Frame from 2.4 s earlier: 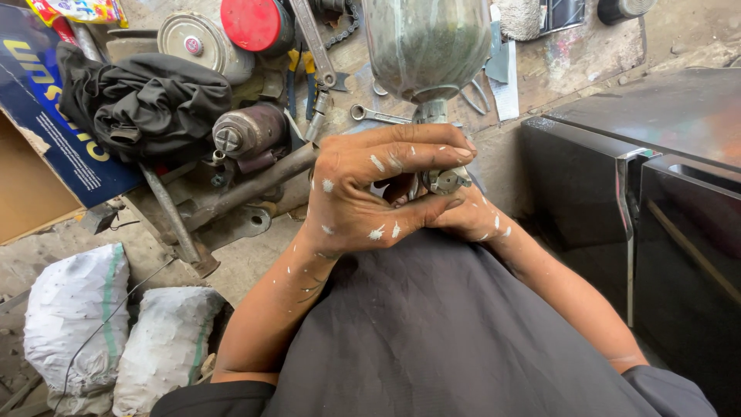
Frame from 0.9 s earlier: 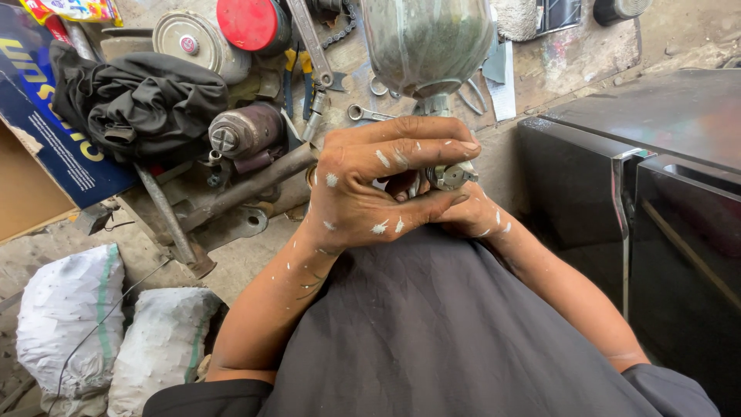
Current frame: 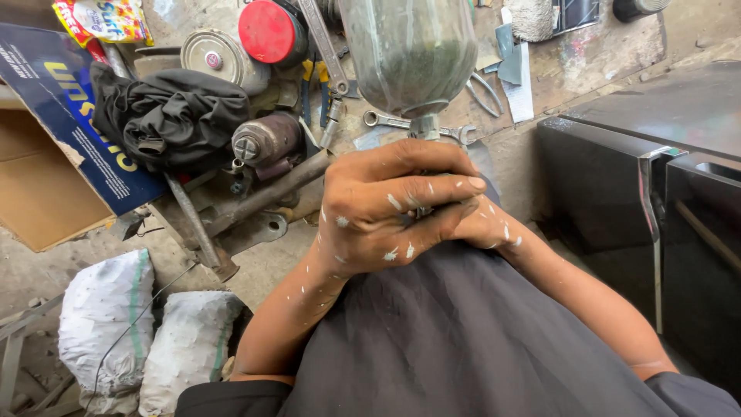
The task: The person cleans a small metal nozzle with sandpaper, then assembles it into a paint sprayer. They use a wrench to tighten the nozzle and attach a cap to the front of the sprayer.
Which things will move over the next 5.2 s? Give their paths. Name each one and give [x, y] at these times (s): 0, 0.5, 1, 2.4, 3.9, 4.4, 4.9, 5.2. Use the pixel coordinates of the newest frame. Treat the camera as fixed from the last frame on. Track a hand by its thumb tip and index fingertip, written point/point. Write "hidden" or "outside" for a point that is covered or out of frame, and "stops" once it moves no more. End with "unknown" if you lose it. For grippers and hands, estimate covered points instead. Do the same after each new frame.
metal paint spray gun with cup: [419, 98] [429, 81] [431, 84] [421, 84] stops
round metal air cap: [438, 206] [358, 148] [422, 181] [447, 183] [446, 176] [448, 180] [441, 178] [442, 181]
left hand: [446, 212]/[450, 178] [393, 165]/[367, 112] [447, 207]/[425, 152] [476, 186]/[441, 168] [439, 201]/[433, 182] [442, 209]/[433, 183] [438, 203]/[424, 183] [436, 208]/[425, 184]
right hand: [426, 231]/[414, 204] [432, 223]/[414, 191] [437, 224]/[409, 177] [469, 198]/[449, 167] [465, 205]/[452, 178] [460, 208]/[448, 183] stops

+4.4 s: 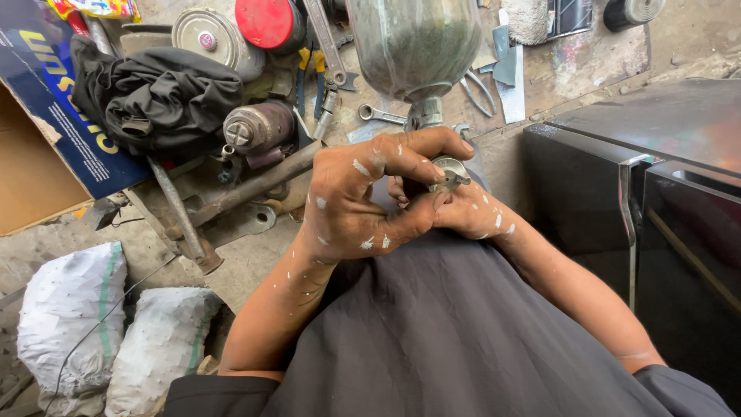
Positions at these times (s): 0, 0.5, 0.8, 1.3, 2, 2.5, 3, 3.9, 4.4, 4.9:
metal paint spray gun with cup: [423, 83] [417, 81] [420, 84] [412, 86] [412, 69] [439, 59] [438, 55] [435, 58] [443, 52] [457, 47]
round metal air cap: [448, 175] [441, 172] [442, 176] [433, 175] [416, 174] [391, 135] [357, 123] [344, 129] [352, 114] [372, 113]
left hand: [440, 204]/[434, 176] [437, 198]/[425, 177] [434, 202]/[426, 178] [429, 200]/[417, 185] [403, 198]/[396, 181] [371, 148]/[379, 106] [373, 150]/[348, 112] [351, 144]/[352, 90] [335, 130]/[359, 72] [352, 140]/[372, 78]
right hand: [451, 209]/[440, 184] [449, 211]/[440, 187] [447, 211]/[439, 188] [411, 234]/[402, 202] [421, 221]/[389, 175] [426, 207]/[406, 170] [422, 202]/[408, 171] [418, 194]/[409, 153] [417, 186]/[415, 140] [425, 178]/[421, 135]

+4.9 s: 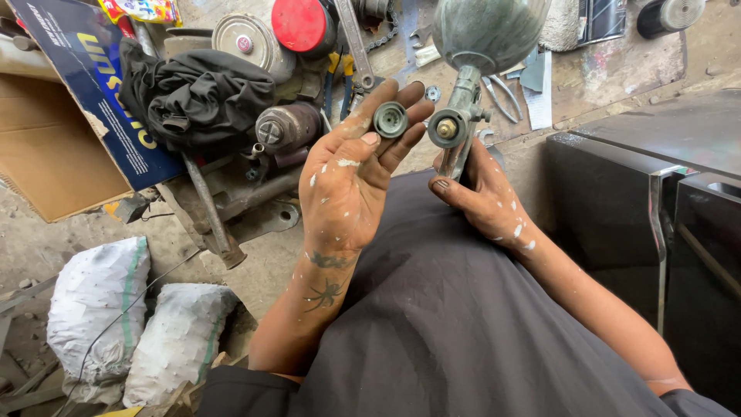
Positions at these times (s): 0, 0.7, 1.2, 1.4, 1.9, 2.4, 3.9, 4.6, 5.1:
metal paint spray gun with cup: [475, 60] [469, 58] [464, 59] [463, 58] [458, 66] [443, 79] [426, 88] [365, 131] [348, 161]
round metal air cap: [390, 119] [383, 135] [387, 131] [392, 133] [393, 130] [427, 160] [462, 174] [488, 167] [486, 167]
left hand: [370, 143]/[391, 86] [356, 148]/[396, 105] [372, 144]/[393, 100] [386, 150]/[396, 105] [401, 154]/[393, 113] [440, 172]/[417, 142] [451, 185]/[485, 147] [490, 189]/[499, 143] [496, 185]/[497, 142]
right hand: [439, 185]/[437, 144] [438, 183]/[435, 146] [438, 183]/[434, 150] [437, 183]/[435, 150] [430, 189]/[432, 141] [433, 197]/[424, 153] [441, 218]/[424, 206] [434, 218]/[421, 195] [447, 210]/[425, 189]

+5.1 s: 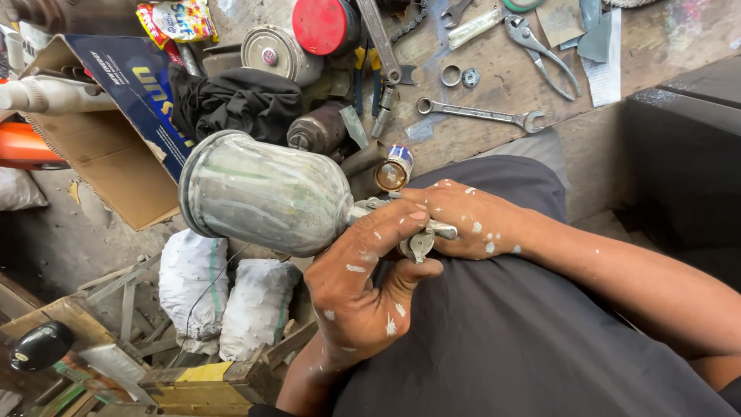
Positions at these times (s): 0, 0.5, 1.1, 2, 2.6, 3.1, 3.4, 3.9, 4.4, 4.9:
metal paint spray gun with cup: [318, 208] [322, 211] [325, 187] [336, 143] [357, 111] [361, 108] [363, 103] [368, 99] [373, 91] [361, 106]
round metal air cap: [418, 242] [422, 253] [415, 233] [403, 221] [327, 230] [322, 234] [371, 225] [388, 222] [390, 219] [401, 215]
left hand: [436, 255]/[422, 219] [457, 273]/[425, 234] [449, 247]/[401, 234] [426, 228]/[397, 187] [363, 235]/[316, 210] [355, 238]/[312, 224] [393, 242]/[332, 217] [405, 237]/[377, 214] [412, 226]/[379, 194] [428, 222]/[399, 185]
right hand: [429, 241]/[401, 223] [435, 237]/[418, 212] [426, 244]/[423, 209] [407, 223]/[406, 205] [382, 208]/[381, 200] [384, 202]/[388, 194] [398, 208]/[403, 195] [413, 191]/[420, 181] [457, 179]/[463, 173] [456, 186]/[463, 182]

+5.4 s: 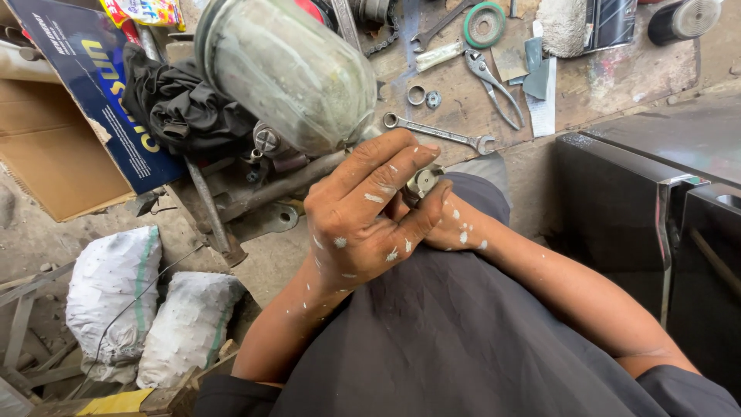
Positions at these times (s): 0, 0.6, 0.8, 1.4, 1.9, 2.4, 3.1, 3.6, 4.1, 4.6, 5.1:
metal paint spray gun with cup: [342, 118] [393, 92] [414, 83] [408, 91] [405, 91] [403, 91] [404, 90] [401, 92] [403, 92] [414, 83] [413, 82]
round metal air cap: [425, 182] [412, 197] [407, 191] [414, 195] [417, 189] [414, 186] [410, 194] stops
left hand: [443, 188]/[427, 149] [425, 218]/[427, 178] [420, 212]/[425, 182] [427, 215]/[431, 183] [432, 207]/[432, 171] [423, 207]/[429, 172] [419, 213]/[424, 180] [419, 209]/[425, 179] [421, 216]/[424, 181] stops
right hand: [443, 198]/[450, 197] [448, 196]/[456, 196] [452, 196]/[461, 196] [414, 217]/[428, 219] [415, 226]/[431, 230] [415, 242]/[413, 225] [411, 232]/[418, 228] [410, 238]/[393, 201] [415, 230]/[399, 194] [464, 204]/[450, 177] [467, 206]/[452, 181]

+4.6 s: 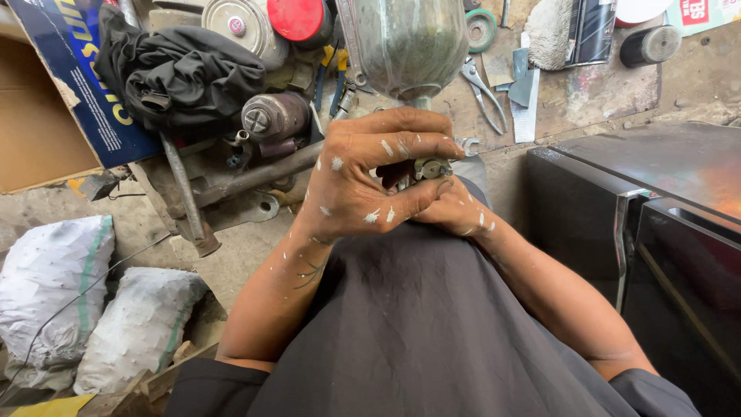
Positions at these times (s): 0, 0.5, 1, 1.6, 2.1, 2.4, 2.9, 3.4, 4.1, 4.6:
metal paint spray gun with cup: [413, 81] [412, 80] [415, 78] [419, 81] [417, 82] [424, 91] [433, 103] [482, 120] [487, 106] [475, 107]
round metal air cap: [433, 169] [432, 169] [425, 169] [427, 172] [426, 175] [401, 191] [331, 183] [290, 168] [358, 202] hidden
left hand: [439, 191]/[452, 157] [443, 194]/[453, 158] [436, 193]/[446, 159] [433, 194]/[448, 160] [432, 194]/[445, 162] [414, 217]/[424, 183] [352, 218]/[334, 158] [269, 160]/[292, 141] [416, 209]/[413, 181] [447, 244]/[456, 183]
right hand: [451, 203]/[438, 177] [453, 205]/[440, 181] [454, 205]/[440, 181] [458, 202]/[441, 180] [439, 207]/[417, 176] [442, 204]/[417, 172] [402, 208]/[387, 188] [445, 214]/[405, 219] [458, 224]/[437, 234] [431, 204]/[413, 204]

